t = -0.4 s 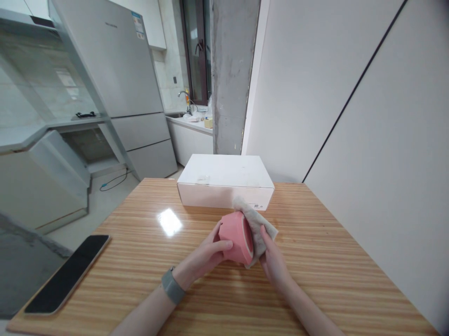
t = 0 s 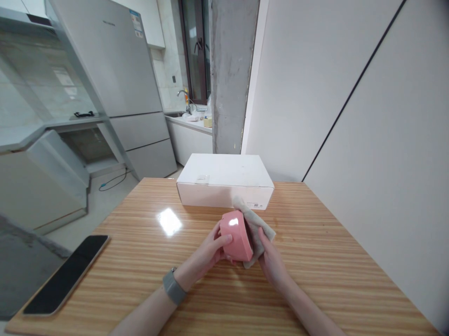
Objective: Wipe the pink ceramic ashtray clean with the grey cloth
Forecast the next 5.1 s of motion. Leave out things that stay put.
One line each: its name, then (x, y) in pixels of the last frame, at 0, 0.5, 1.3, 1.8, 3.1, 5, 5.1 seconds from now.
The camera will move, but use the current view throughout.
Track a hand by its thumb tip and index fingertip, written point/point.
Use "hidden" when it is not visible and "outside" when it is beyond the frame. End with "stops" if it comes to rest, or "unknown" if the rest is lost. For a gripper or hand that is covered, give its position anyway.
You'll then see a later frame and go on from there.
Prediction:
left hand: (232, 235)/(236, 222) (227, 226)/(240, 230) (235, 243)/(233, 217) (230, 229)/(233, 223) (236, 241)/(229, 215) (222, 223)/(226, 217) (222, 223)/(225, 217)
right hand: (257, 225)/(245, 219) (256, 228)/(246, 222) (261, 225)/(246, 221) (257, 230)/(246, 225) (259, 229)/(248, 224) (252, 236)/(244, 227) (252, 235)/(243, 228)

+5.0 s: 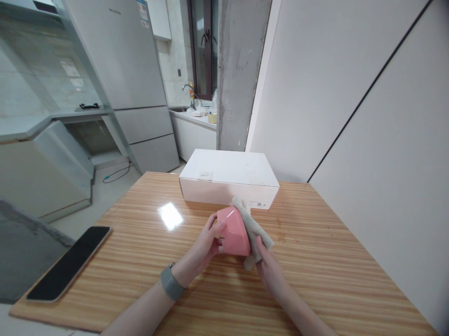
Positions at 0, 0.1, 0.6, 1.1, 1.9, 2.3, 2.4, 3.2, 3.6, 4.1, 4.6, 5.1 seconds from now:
pink ceramic ashtray: (233, 231) (233, 231) (229, 229) (226, 225) (233, 229) (231, 227) (231, 226) (227, 221) (228, 224) (231, 228) (233, 230) (246, 235)
grey cloth: (254, 232) (254, 233) (253, 236) (255, 237) (255, 234) (255, 236) (255, 236) (252, 243) (251, 248) (256, 266) (290, 305) (331, 309)
left hand: (225, 221)/(228, 216) (225, 221)/(227, 215) (222, 218)/(223, 214) (222, 219)/(217, 210) (226, 222)/(225, 213) (228, 225)/(221, 209) (229, 226)/(220, 207) (237, 237)/(218, 204) (238, 239)/(223, 204) (239, 243)/(227, 207) (239, 243)/(229, 209) (250, 249)/(242, 214)
right hand: (255, 235)/(246, 226) (256, 235)/(245, 227) (259, 236)/(245, 230) (265, 223)/(253, 221) (254, 231)/(243, 223) (259, 231)/(245, 225) (260, 231)/(246, 226) (263, 221)/(247, 217) (254, 222)/(243, 218) (267, 236)/(256, 235) (295, 281)/(287, 260) (324, 276)/(332, 253)

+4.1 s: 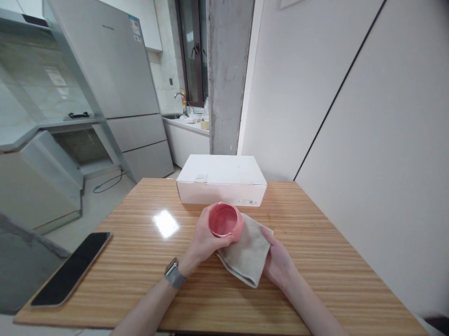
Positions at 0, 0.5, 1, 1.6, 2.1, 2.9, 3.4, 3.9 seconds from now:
pink ceramic ashtray: (225, 222) (227, 225) (238, 227) (282, 221) (288, 222) (283, 222) stops
grey cloth: (247, 250) (275, 279) (309, 282) (309, 286) stops
left hand: (233, 235)/(221, 205) (234, 236)/(223, 207) (243, 240)/(235, 210) (294, 235)/(281, 207) (302, 233)/(287, 208) (246, 231)/(247, 229) (217, 259)/(221, 263) (222, 267)/(225, 272)
right hand: (257, 229)/(249, 229) (282, 265)/(276, 249) (308, 261)/(314, 240) (305, 266)/(311, 245) (305, 266)/(310, 246) (286, 254)/(279, 245) (239, 271)/(239, 277) (238, 274)/(235, 280)

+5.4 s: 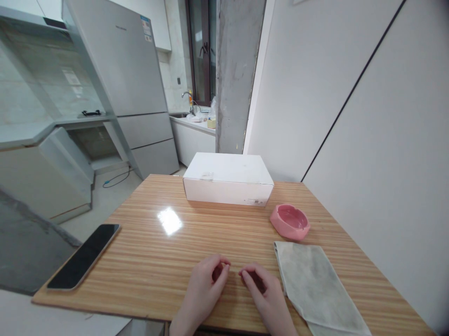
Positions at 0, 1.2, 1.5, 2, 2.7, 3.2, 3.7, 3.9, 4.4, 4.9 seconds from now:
pink ceramic ashtray: (290, 222) (290, 222) (290, 222) (290, 222) (294, 222) (290, 221) (185, 214) (165, 211) (160, 207) (159, 210)
left hand: (228, 266)/(231, 271) (228, 265)/(231, 270) (228, 265)/(231, 270) (228, 263)/(233, 267) (308, 248)/(285, 201) (303, 241)/(285, 206) (195, 224)/(174, 201) (175, 217)/(154, 201) (170, 212)/(143, 198) (231, 242)/(220, 215)
right hand: (243, 272)/(239, 277) (243, 273)/(240, 278) (243, 272)/(239, 277) (242, 272)/(239, 279) (249, 275)/(255, 301) (246, 279)/(248, 299) (242, 279)/(244, 297) (243, 279)/(244, 298) (286, 267)/(283, 269) (310, 263)/(314, 263)

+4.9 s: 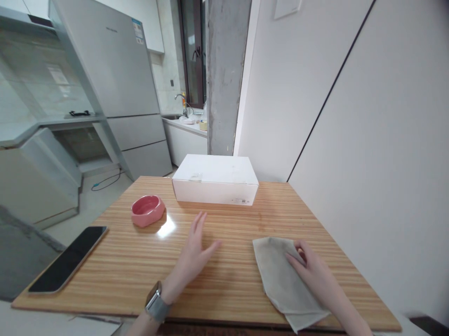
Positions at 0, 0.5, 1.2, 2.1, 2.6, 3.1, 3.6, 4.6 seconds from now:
grey cloth: (286, 278) (207, 274) (122, 261) (114, 256) stops
left hand: (216, 239)/(207, 214) (202, 255)/(201, 251) (126, 242)/(117, 232) (213, 260)/(217, 262) stops
right hand: (288, 255)/(292, 256) (237, 256)/(238, 250) (234, 259)/(232, 258) (223, 266)/(224, 272) stops

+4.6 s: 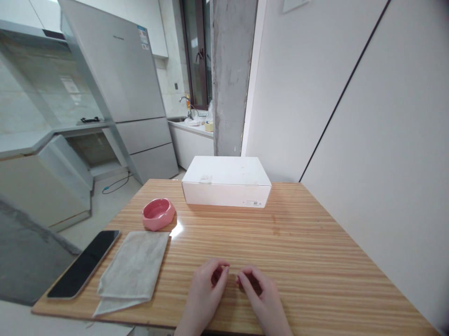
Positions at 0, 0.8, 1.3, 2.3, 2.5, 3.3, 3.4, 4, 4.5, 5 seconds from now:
pink ceramic ashtray: (159, 214) (159, 214) (159, 214) (159, 214) (159, 214) (162, 211) (173, 210) (229, 217) stops
left hand: (227, 268)/(231, 269) (228, 268)/(232, 270) (227, 268)/(232, 271) (214, 262)/(217, 258) (180, 227)/(170, 211) (172, 211)/(153, 202) (179, 211)/(160, 200) (235, 227)/(225, 203) (238, 230)/(220, 200) (166, 256)/(160, 247)

